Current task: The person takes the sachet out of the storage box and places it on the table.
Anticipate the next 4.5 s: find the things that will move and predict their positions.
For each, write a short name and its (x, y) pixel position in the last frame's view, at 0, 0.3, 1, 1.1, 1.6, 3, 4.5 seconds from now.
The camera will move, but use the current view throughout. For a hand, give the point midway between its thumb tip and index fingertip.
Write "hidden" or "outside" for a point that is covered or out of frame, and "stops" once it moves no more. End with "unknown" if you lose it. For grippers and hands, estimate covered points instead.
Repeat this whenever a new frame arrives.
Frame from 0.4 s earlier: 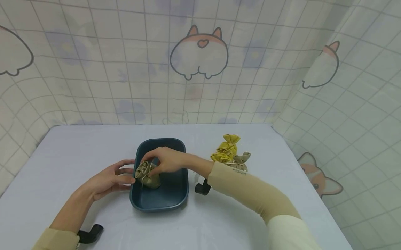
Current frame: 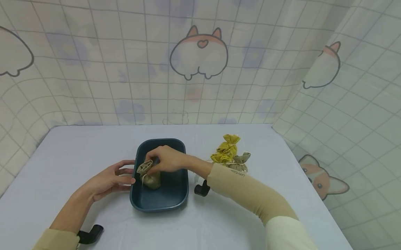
tan drawstring sachet: (150, 176) (153, 177) (154, 178) (154, 178) (153, 177) (179, 158) (229, 177)
right hand: (150, 170) (154, 168) (152, 170) (153, 170) (154, 167) (182, 149) (232, 169)

